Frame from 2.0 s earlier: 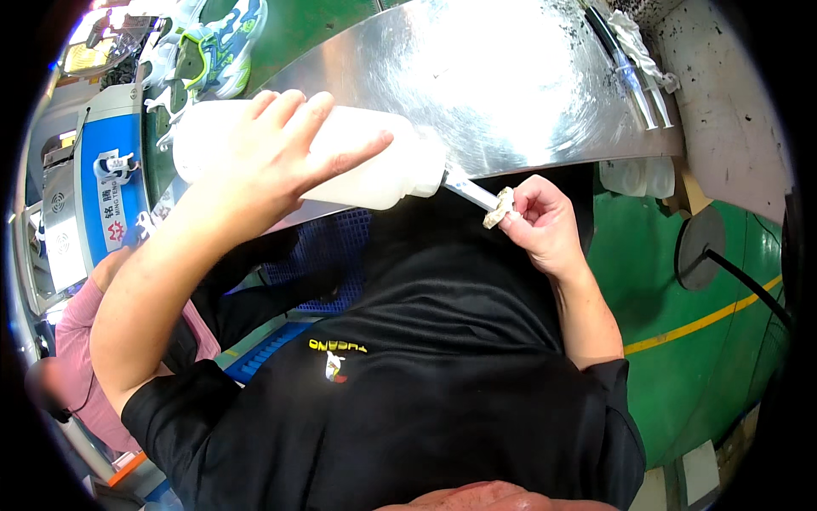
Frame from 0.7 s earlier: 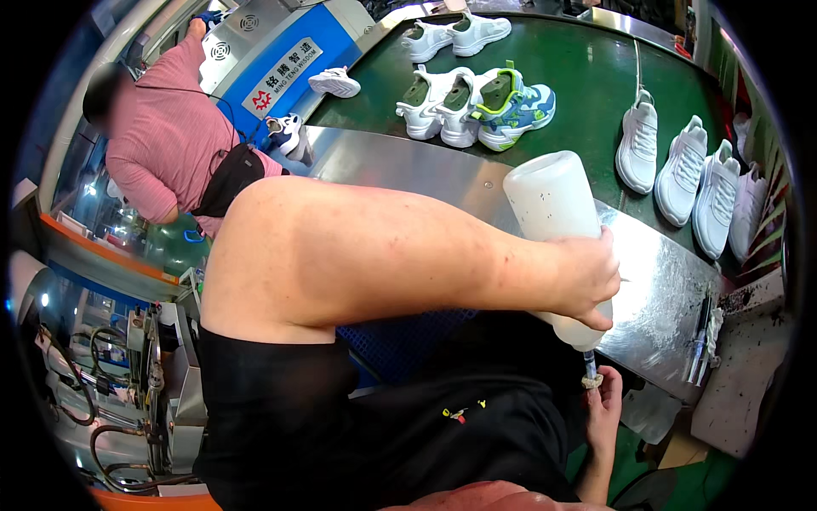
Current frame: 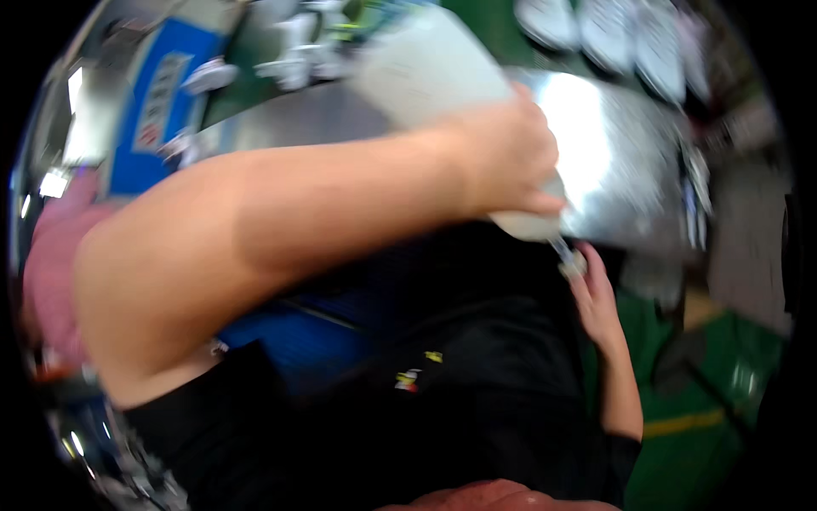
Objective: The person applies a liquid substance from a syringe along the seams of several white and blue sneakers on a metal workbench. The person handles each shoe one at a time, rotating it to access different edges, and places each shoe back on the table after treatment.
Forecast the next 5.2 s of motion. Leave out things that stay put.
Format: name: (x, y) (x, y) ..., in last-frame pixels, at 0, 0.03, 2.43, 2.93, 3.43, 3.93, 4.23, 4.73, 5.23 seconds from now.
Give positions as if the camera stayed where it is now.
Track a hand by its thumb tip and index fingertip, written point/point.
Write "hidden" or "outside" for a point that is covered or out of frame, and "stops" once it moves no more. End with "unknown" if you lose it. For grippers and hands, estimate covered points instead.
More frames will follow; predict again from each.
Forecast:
large clear syringe with padded grip: (568, 257) (564, 260) (659, 289) (617, 203) (585, 249) (623, 274) (614, 283) (601, 242) (598, 180)
crumpled white rag: (698, 172) (698, 172) (698, 172) (698, 172) (707, 197) (672, 238) (640, 272) (617, 262) (638, 221)
right hand: (577, 276)/(581, 247) (575, 278)/(579, 251) (663, 311)/(648, 313) (691, 243)/(694, 230) (718, 218)/(719, 210) (660, 282)/(669, 275) (640, 280)/(644, 274) (620, 263)/(618, 245) (655, 201)/(653, 181)

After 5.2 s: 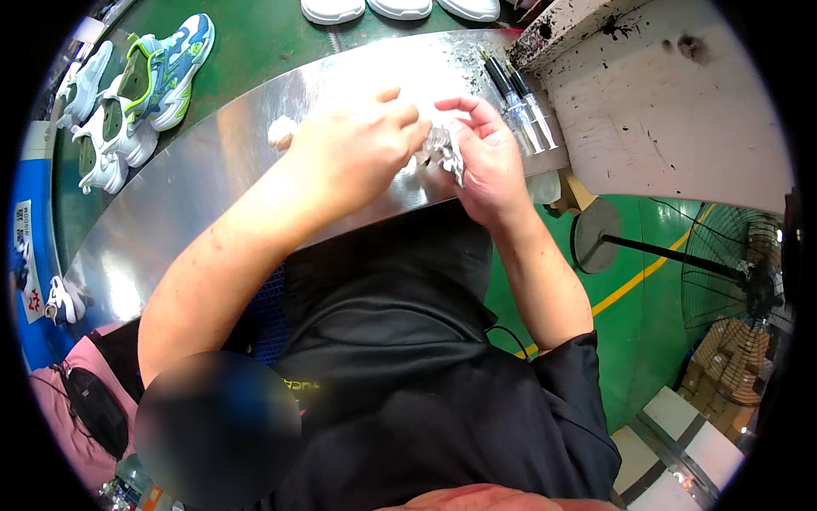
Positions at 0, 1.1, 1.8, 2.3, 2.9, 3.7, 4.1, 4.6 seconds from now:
large clear syringe with padded grip: (364, 138) (303, 187) (331, 210) (282, 157) (249, 88) (420, 17) (423, 20) (445, 176)
crumpled white rag: (444, 151) (530, 93) stops
blue sneaker with lime trim: (168, 72) (168, 72) (168, 72) (168, 72) (168, 72) (170, 66) (178, 60) (196, 146)
left hand: (407, 146)/(419, 126) (304, 198)/(300, 172) (331, 217)/(325, 193) (285, 130)/(302, 125) (217, 54)/(259, 47) (172, 96)/(134, 99) (184, 73)/(155, 67) (188, 201)/(154, 176)
right hand: (451, 121)/(441, 100) (366, 139)/(361, 128) (382, 190)/(378, 178) (335, 163)/(323, 76) (268, 198)/(232, 111) (370, 88)/(357, 59) (364, 107)/(373, 54) (438, 271)/(438, 166)

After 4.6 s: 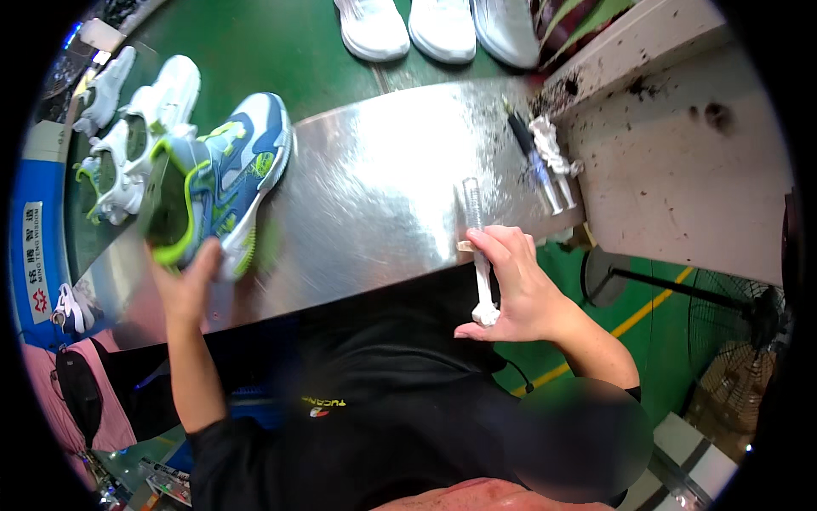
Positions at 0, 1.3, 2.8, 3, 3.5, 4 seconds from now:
large clear syringe with padded grip: (477, 240) (472, 248) (321, 238) (332, 244) (354, 258) (351, 285)
blue sneaker with lime trim: (223, 185) (230, 247) (182, 263) (187, 262) (205, 255) (209, 255)
left hand: (214, 241)/(178, 210) (204, 206)/(216, 139) (189, 245)/(212, 151) (188, 240)/(212, 149) (182, 223)/(210, 147) (191, 220)/(199, 147)
right hand: (465, 327)/(473, 234) (636, 409)/(482, 210) (572, 465)/(288, 202) (573, 461)/(302, 205) (569, 465)/(326, 225) (498, 505)/(341, 266)

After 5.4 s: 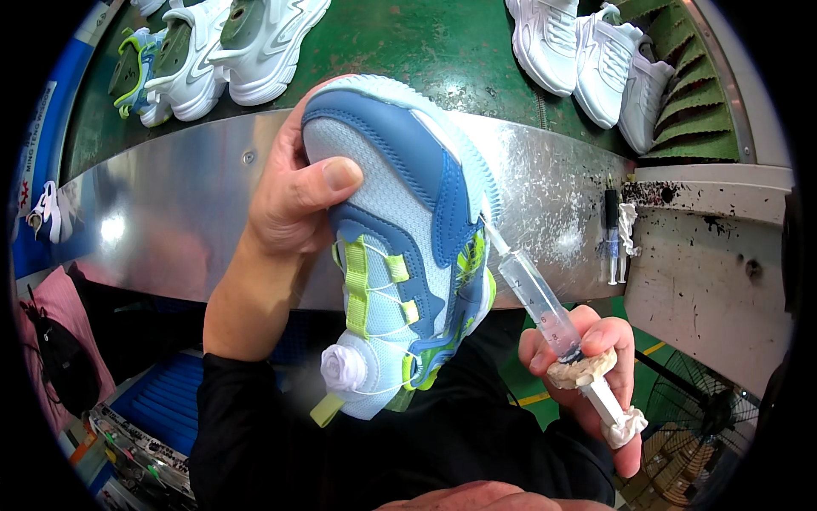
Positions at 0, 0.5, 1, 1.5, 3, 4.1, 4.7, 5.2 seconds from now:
large clear syringe with padded grip: (563, 341) (567, 340) (561, 330) (555, 330) (551, 345) (551, 337) (548, 337) (541, 334)
blue sneaker with lime trim: hidden (401, 246) (402, 244) (402, 242) (400, 238) (395, 239) (391, 235) (388, 232)
right hand: (629, 478)/(591, 341) (640, 472)/(596, 341) (615, 468)/(593, 329) (612, 464)/(586, 336) (623, 453)/(579, 345) (634, 431)/(578, 336) (634, 426)/(571, 336) (623, 429)/(558, 332)

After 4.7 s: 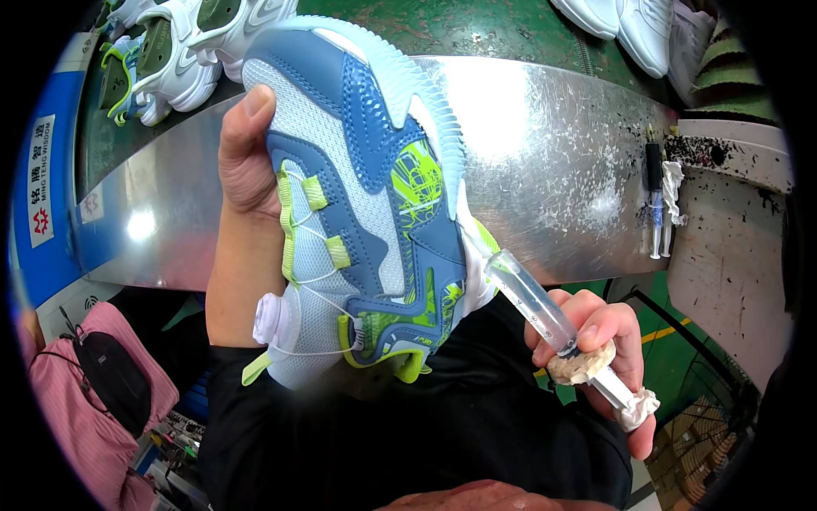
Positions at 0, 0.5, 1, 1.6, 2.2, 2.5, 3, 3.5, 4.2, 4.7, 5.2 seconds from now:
large clear syringe with padded grip: (559, 333) (551, 328) (540, 357) (531, 381) (553, 345) (558, 333) (542, 344) (518, 329) (510, 326) (526, 325) (537, 328)
blue sneaker with lime trim: (366, 204) (367, 200) (375, 205) (374, 219) (368, 214) (360, 214) (343, 216) (308, 227) (319, 259) hidden hidden
left hand: (249, 102)/(297, 76) (255, 91)/(307, 71) (269, 70)/(323, 50) (275, 55)/(335, 39) (276, 52)/(336, 42) (269, 53)/(332, 45) (243, 85)/(299, 81) (201, 229)/(230, 202) (265, 346)/(272, 298) unknown
right hand: (647, 461)/(585, 339) (633, 460)/(570, 331) (602, 478)/(566, 364) (589, 489)/(554, 389) (655, 413)/(580, 341) (660, 394)/(591, 325) (621, 428)/(568, 349) (561, 434)/(534, 332) (550, 445)/(524, 327) (631, 440)/(541, 327) (638, 440)/(558, 323)

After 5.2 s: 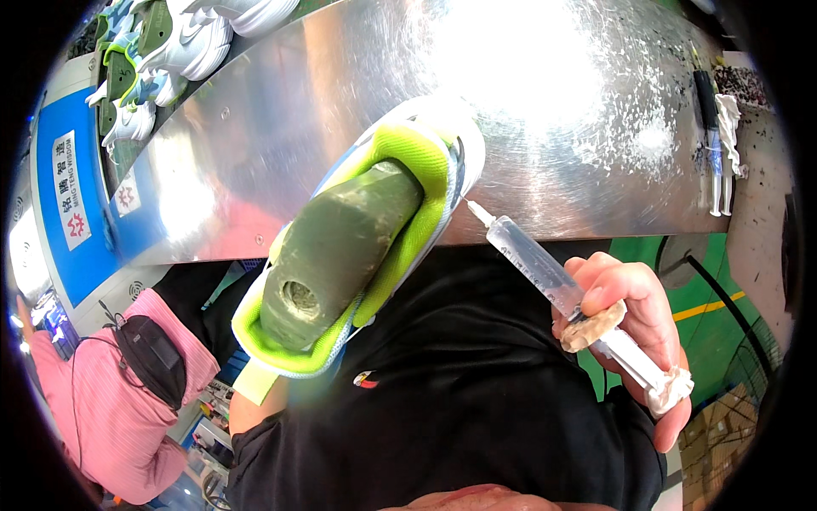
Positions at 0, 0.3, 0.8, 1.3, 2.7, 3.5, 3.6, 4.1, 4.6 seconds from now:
large clear syringe with padded grip: (568, 296) (568, 296) (570, 306) (568, 303) (524, 317) (546, 411) (557, 425) (603, 459) (621, 439)
blue sneaker with lime trim: hidden hidden hidden hidden (363, 196) (366, 195) (380, 198) (427, 205) (450, 192)
right hand: (672, 466)/(597, 291) (669, 461)/(598, 296) (663, 465)/(603, 307) (661, 463)/(599, 305) (571, 488)/(545, 334) outside/(552, 445) outside/(563, 461) outside/(597, 482) outside/(617, 471)

